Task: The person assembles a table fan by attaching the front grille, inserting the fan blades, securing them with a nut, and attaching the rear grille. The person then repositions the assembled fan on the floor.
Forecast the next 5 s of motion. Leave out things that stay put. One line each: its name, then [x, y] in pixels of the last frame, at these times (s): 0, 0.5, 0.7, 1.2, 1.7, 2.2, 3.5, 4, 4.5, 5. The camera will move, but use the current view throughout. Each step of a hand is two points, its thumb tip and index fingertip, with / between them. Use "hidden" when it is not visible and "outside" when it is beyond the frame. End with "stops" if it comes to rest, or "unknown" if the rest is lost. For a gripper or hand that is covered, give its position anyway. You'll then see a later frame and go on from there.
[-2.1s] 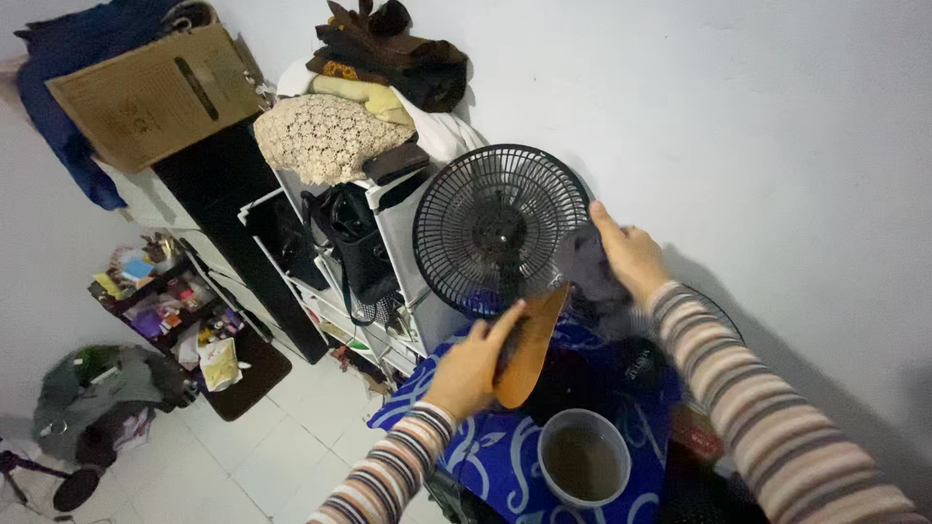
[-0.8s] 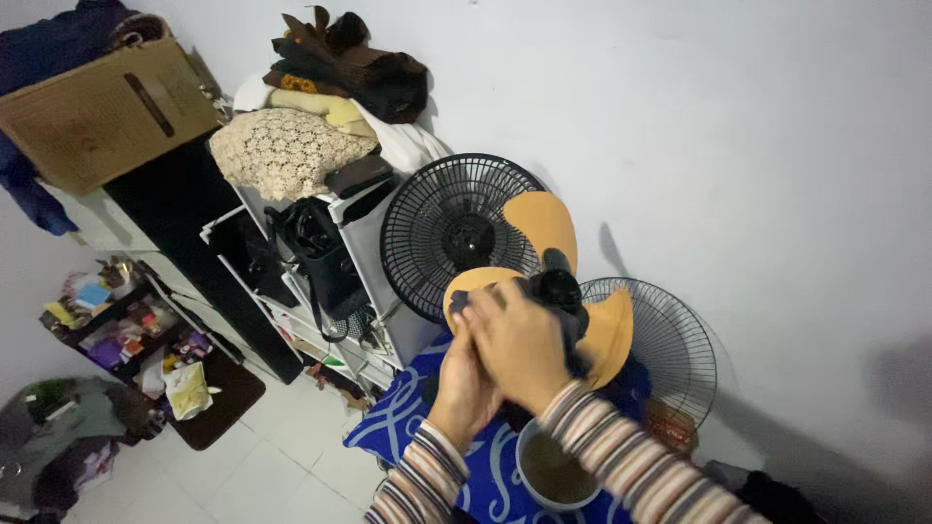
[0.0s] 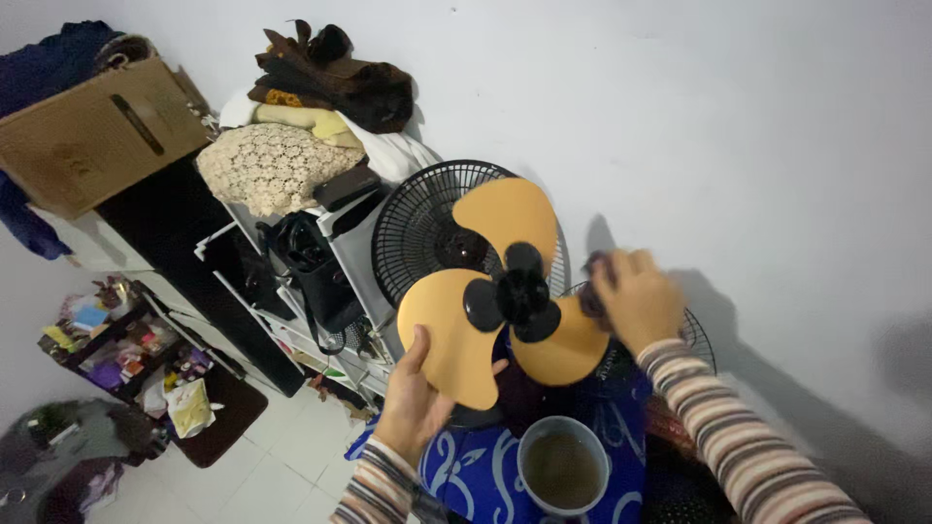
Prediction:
orange three-blade fan propeller: [520, 295] [565, 349] [559, 332] [602, 339] [563, 306] [466, 270] [446, 253] [447, 250] [450, 251] [446, 244]
dark gray cloth: [594, 285] [612, 272] [680, 349] hidden hidden hidden hidden hidden hidden hidden
left hand: [416, 326]/[455, 313] [459, 331]/[492, 331] [460, 325]/[492, 327] [583, 430]/[619, 397] [515, 387]/[456, 322] [403, 312]/[407, 300] [398, 287]/[404, 277] [399, 277]/[399, 278] [397, 275]/[393, 275] [377, 289]/[370, 283]
right hand: [605, 266]/[623, 262] [615, 256]/[622, 247] [668, 344]/[682, 343] [711, 379]/[687, 402] [641, 308]/[632, 292] [490, 283]/[531, 240] [434, 267]/[454, 236] [433, 260]/[452, 233] stops

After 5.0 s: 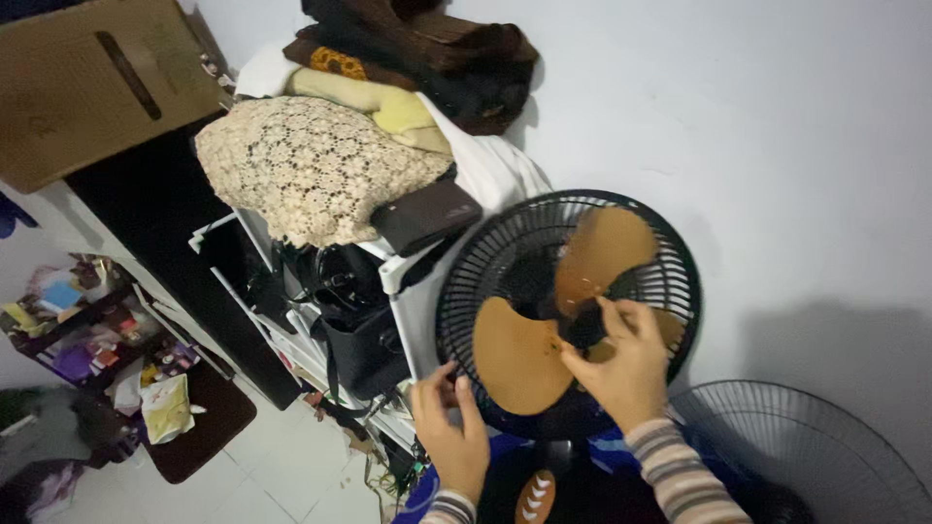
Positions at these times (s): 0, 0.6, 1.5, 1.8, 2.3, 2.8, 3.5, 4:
orange three-blade fan propeller: [582, 323] [642, 365] [668, 390] [693, 400] [672, 396] [604, 339] [616, 351] [613, 350]
black table fan body with rear grille: [568, 310] [598, 320] [612, 345] [620, 350] [618, 357] [591, 328] stops
left hand: [464, 379]/[451, 365] [479, 378]/[463, 364] [484, 392]/[487, 327] [479, 404]/[487, 338] [477, 411]/[485, 339] [467, 373]/[465, 316] [518, 404]/[485, 348] outside
right hand: [568, 344]/[598, 299] [605, 380]/[649, 339] [614, 414]/[665, 366] [643, 433]/[694, 380] [630, 419]/[675, 377] [580, 359]/[621, 331] [641, 386]/[648, 346] outside

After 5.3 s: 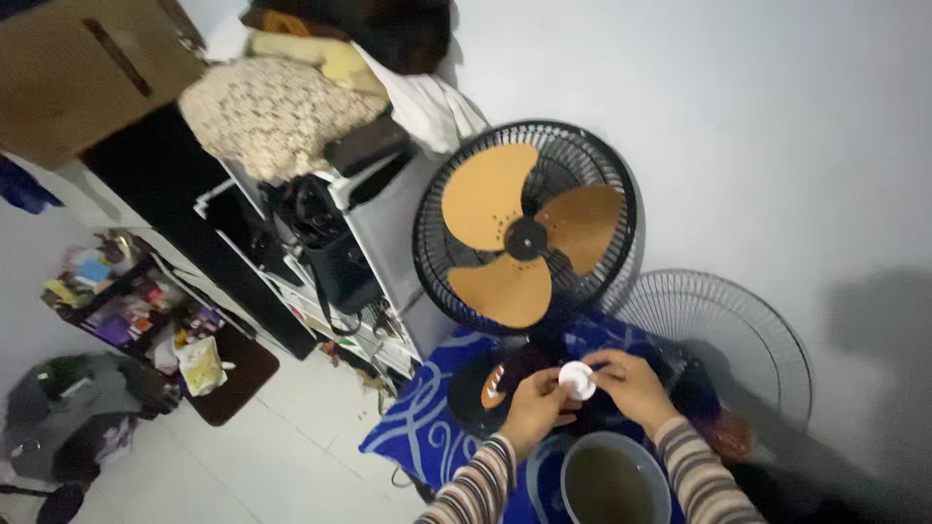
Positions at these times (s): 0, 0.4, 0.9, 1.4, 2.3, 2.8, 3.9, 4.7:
white plastic blade nut: [577, 380] [552, 291] [520, 239] [522, 240] [507, 378] [507, 378] [547, 457] [532, 261]
left hand: [570, 384]/[573, 379] [542, 302]/[545, 299] [483, 236]/[448, 223] [483, 239]/[474, 238] [480, 242]/[472, 237] [554, 496]/[535, 450] [551, 470]/[539, 438] [466, 264]/[405, 253]
right hand: [591, 377]/[586, 365] [547, 308]/[551, 272] [515, 252]/[526, 225] [512, 247]/[529, 233] [509, 267]/[526, 255] [547, 382]/[553, 364] [569, 419]/[571, 410] [533, 276]/[544, 258]

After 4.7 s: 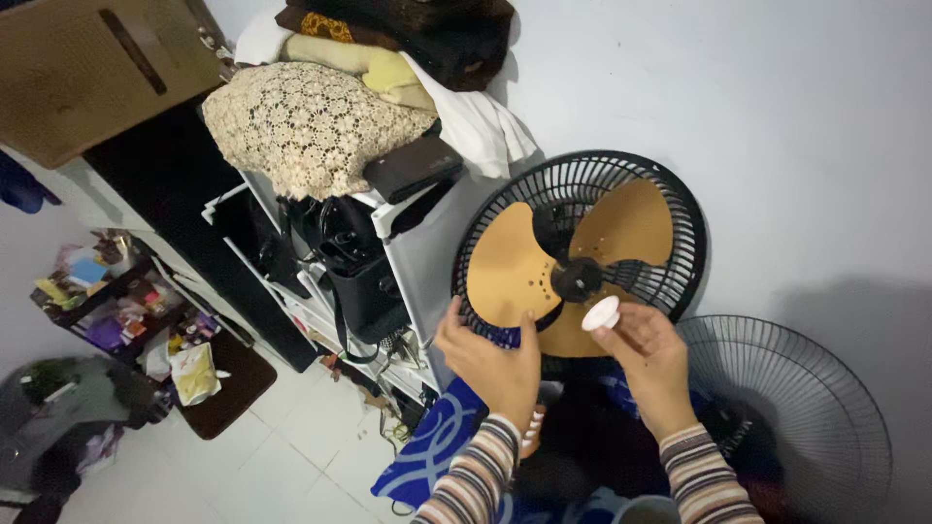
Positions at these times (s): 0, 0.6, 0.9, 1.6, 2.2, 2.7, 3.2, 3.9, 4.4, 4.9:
white plastic blade nut: [601, 313] [572, 280] [571, 280] [573, 281] [571, 280] [573, 279] [573, 279] [572, 280] [571, 280] [565, 270]
left hand: [529, 313]/[459, 297] [546, 299]/[544, 255] [548, 302]/[550, 257] [558, 295]/[551, 255] [565, 301]/[552, 255] [560, 292]/[553, 254] [561, 295]/[555, 253] [559, 296]/[553, 253] stops
right hand: [600, 329]/[610, 308] [571, 297]/[580, 274] [567, 295]/[579, 274] [572, 278]/[585, 296] [567, 275]/[586, 286] [564, 288]/[593, 279] [571, 276]/[588, 285] [573, 274]/[592, 284] [565, 294]/[580, 275] [556, 281]/[577, 264]

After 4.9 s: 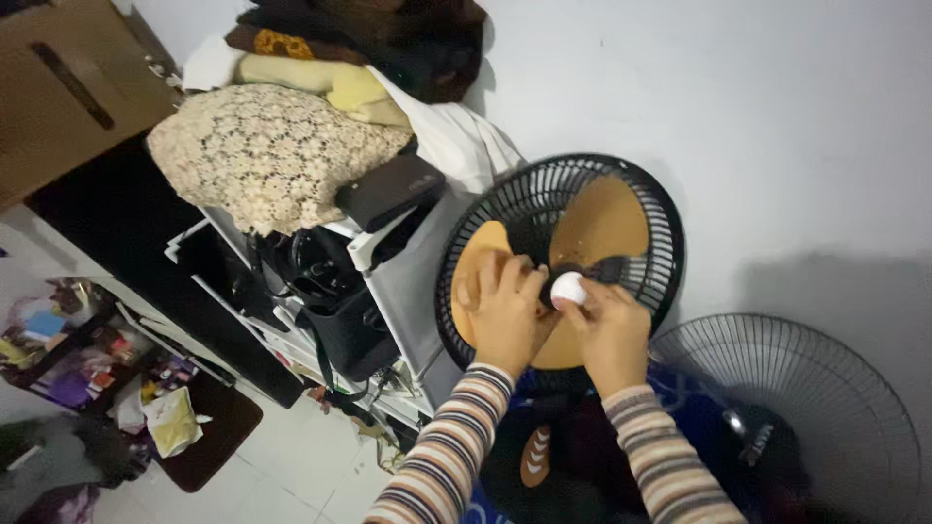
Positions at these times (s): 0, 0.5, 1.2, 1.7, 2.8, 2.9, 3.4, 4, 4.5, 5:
orange three-blade fan propeller: [564, 284] [561, 283] [564, 286] [562, 285] [556, 270] [544, 270] [539, 287] [533, 278] stops
white plastic blade nut: [568, 290] [567, 293] [572, 304] hidden [613, 303] [595, 302] [579, 311] [577, 311] [584, 309] [574, 313]
left hand: [559, 312]/[545, 272] [557, 312]/[544, 270] [555, 315]/[545, 272] [553, 318]/[543, 268] [554, 292]/[561, 255] [555, 285]/[560, 250] [551, 291]/[548, 273] [546, 286]/[536, 254] [543, 285]/[536, 256] [539, 277]/[534, 273]
right hand: [559, 302]/[580, 282] [569, 295]/[588, 294] [567, 303]/[579, 296] [580, 462]/[587, 414] [627, 303]/[607, 291] [605, 304]/[598, 294] [570, 323]/[590, 307] [565, 325]/[585, 300] [573, 323]/[591, 316] [561, 309]/[575, 324]

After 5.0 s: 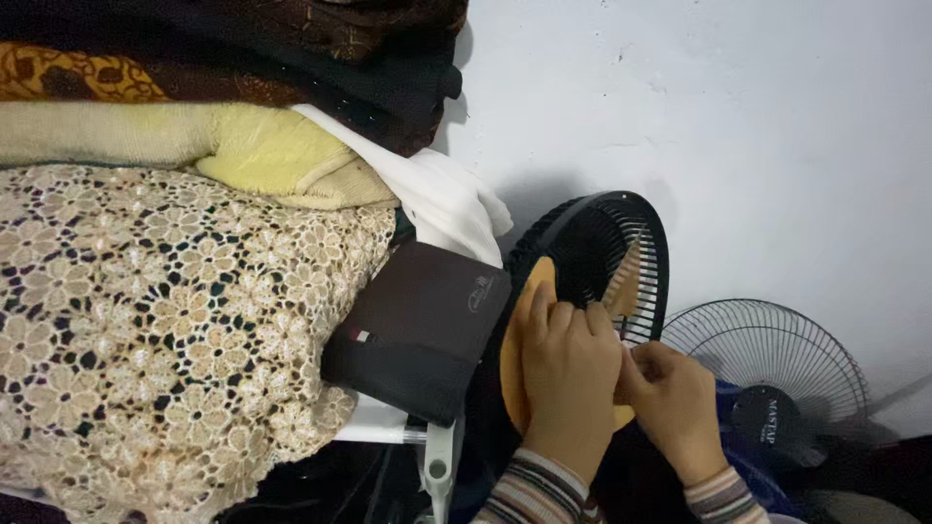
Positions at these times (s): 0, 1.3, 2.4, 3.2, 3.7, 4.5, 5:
orange three-blade fan propeller: [590, 338] [602, 342] [599, 340] [601, 332] [594, 345] [582, 340] [588, 316]
white plastic blade nut: [628, 349] [616, 348] [633, 356] [654, 499] [651, 384] [604, 357] [624, 356]
left hand: [604, 326]/[594, 324] [608, 357]/[594, 322] [589, 358]/[587, 318] [602, 366]/[615, 306] [605, 372]/[603, 343] [589, 347]/[587, 311] [602, 337]/[570, 306]
right hand: [617, 351]/[628, 360] [625, 357]/[632, 338] [598, 381]/[625, 399] [645, 483]/[651, 473] [685, 380]/[651, 377] [604, 378]/[610, 345] [621, 371]/[630, 338]

